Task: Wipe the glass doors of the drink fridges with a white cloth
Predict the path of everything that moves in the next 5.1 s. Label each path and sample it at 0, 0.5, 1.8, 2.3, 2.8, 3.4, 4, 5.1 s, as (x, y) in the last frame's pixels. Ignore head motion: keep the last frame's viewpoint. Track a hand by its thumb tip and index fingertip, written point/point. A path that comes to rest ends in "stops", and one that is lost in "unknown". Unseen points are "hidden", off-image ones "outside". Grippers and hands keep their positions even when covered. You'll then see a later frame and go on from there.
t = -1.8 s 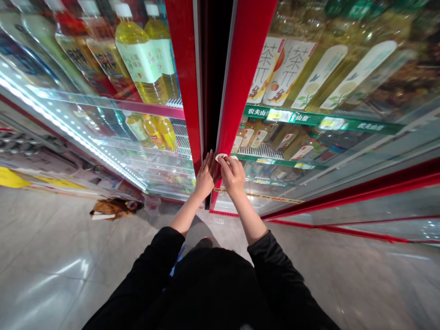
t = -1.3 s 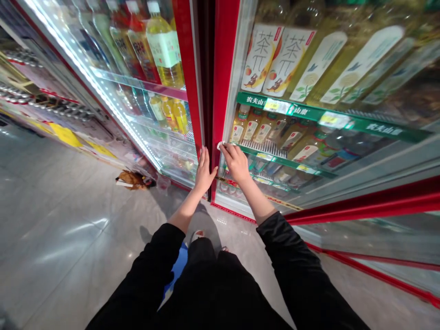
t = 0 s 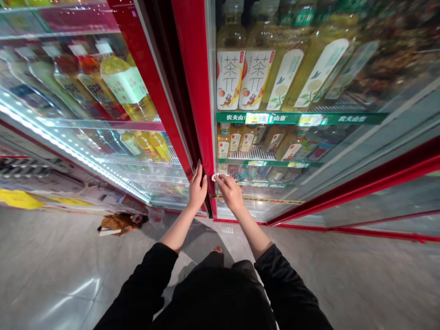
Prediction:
white cloth: (215, 177) (219, 166) (218, 178) (219, 176) (221, 178) (226, 171) (214, 176) (211, 172)
left hand: (204, 176)/(200, 161) (204, 172)/(205, 161) (211, 185)/(210, 164) (207, 181)/(210, 166) (206, 181)/(210, 166) (214, 182)/(213, 165) (215, 178)/(205, 167) (215, 175)/(205, 164)
right hand: (222, 183)/(210, 174) (223, 175)/(216, 162) (222, 182)/(214, 176) (222, 181)/(215, 174) (221, 182)/(217, 177) (227, 178)/(223, 172) (219, 181)/(212, 178) (218, 177)/(208, 170)

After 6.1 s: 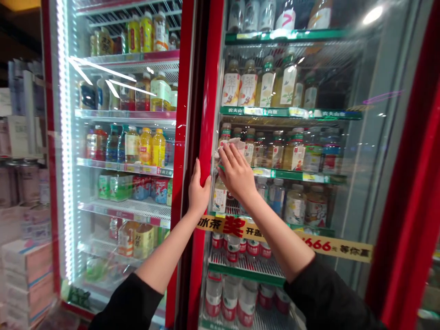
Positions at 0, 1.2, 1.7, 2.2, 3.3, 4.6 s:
white cloth: (228, 148) (237, 156) (235, 160) (242, 162) (246, 170) (263, 169)
left hand: (209, 175)/(198, 156) (214, 166)/(219, 145) (220, 163)/(222, 144) (227, 170)/(240, 157) (242, 175)/(251, 166) (252, 180)/(267, 166)
right hand: (223, 164)/(217, 148) (240, 165)/(230, 161) (240, 168)/(228, 165) (243, 166)/(242, 159) (265, 200)/(261, 183) (283, 204)/(281, 194)

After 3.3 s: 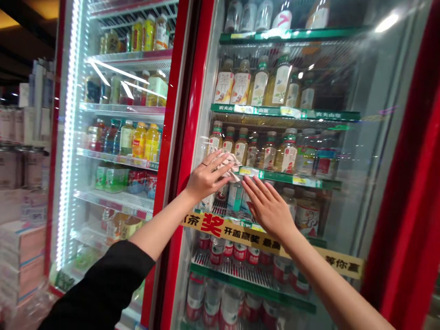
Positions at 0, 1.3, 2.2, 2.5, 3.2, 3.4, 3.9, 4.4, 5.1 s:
white cloth: (229, 165) (247, 166) (238, 158) (249, 146) (251, 157) (256, 171) (262, 166) (264, 152) (263, 169)
left hand: (225, 170)/(234, 161) (235, 177)/(251, 162) (232, 171)/(249, 153) (240, 160)/(260, 144) (242, 169)/(261, 152) (247, 182)/(265, 169) (256, 177)/(273, 164) (258, 166)/(279, 149) (255, 180)/(273, 165)
right hand: (248, 198)/(241, 179) (266, 203)/(259, 191) (272, 198)/(281, 178) (272, 198)/(281, 179) (271, 198)/(282, 180) (271, 200)/(282, 180) (298, 197)/(310, 176) (298, 203)/(310, 182) (297, 205)/(302, 182)

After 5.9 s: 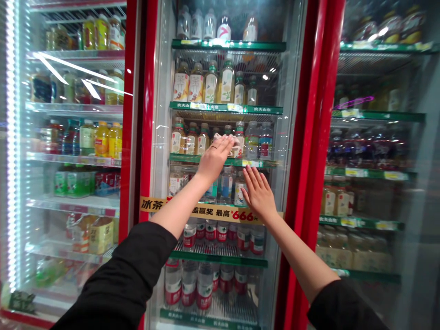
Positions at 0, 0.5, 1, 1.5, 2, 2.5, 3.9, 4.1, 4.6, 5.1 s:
white cloth: (227, 142) (243, 152) (255, 157) (261, 161) (270, 161) (279, 164) (279, 157) (281, 168) (275, 164) (276, 169)
left hand: (220, 155)/(234, 142) (236, 162)/(248, 151) (247, 167)/(260, 157) (255, 170)/(267, 159) (266, 170)/(278, 158) (276, 173)/(287, 161) (276, 167)/(286, 156) (280, 177)/(290, 170) (271, 175)/(283, 169) (272, 180)/(285, 175)
right hand: (242, 187)/(243, 168) (242, 190)/(245, 171) (249, 192)/(241, 176) (273, 191)/(261, 177) (292, 188)/(286, 167) (297, 190)/(297, 167) (298, 194)/(298, 173) (297, 196)/(298, 176) (297, 196)/(301, 179) (297, 196)/(296, 174)

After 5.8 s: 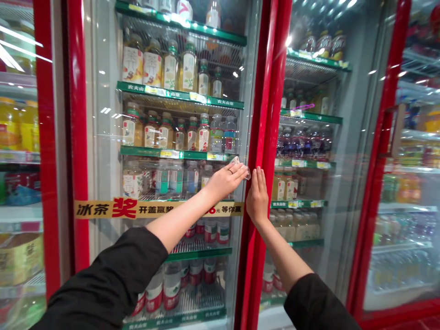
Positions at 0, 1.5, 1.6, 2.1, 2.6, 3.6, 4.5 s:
white cloth: (240, 169) (224, 157) (223, 159) (210, 154) (204, 148) (187, 159) (184, 160)
left hand: (238, 177)/(247, 172) (219, 168)/(230, 160) (219, 171)/(230, 162) (206, 166)/(219, 156) (200, 161)/(214, 152) (183, 170)/(199, 162) (176, 172)/(193, 160)
right hand: (255, 187)/(256, 170) (230, 187)/(232, 168) (229, 187)/(231, 168) (228, 190)/(225, 174) (217, 187)/(214, 170) (219, 188)/(214, 170) (190, 190)/(193, 169)

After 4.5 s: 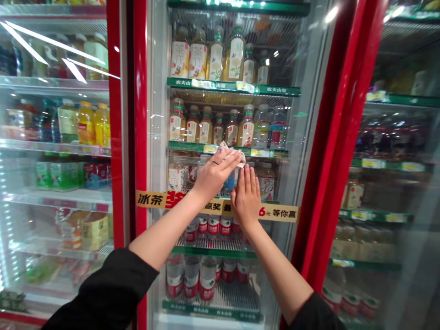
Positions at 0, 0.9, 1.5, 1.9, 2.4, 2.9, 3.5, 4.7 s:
white cloth: (232, 156) (210, 156) (206, 160) (213, 165) (195, 143) (198, 165) (198, 160) (180, 151)
left hand: (223, 168)/(242, 155) (204, 168)/(224, 155) (196, 169)/(218, 160) (206, 175)/(224, 165) (189, 159)/(207, 143) (194, 170)/(197, 145) (159, 168)/(160, 147) (154, 167)/(146, 146)
right hand: (235, 188)/(241, 166) (236, 188)/(241, 167) (231, 193)/(230, 172) (226, 197)/(220, 175) (216, 187)/(216, 164) (200, 172)/(193, 156) (198, 172)/(186, 160) (185, 163)/(168, 153)

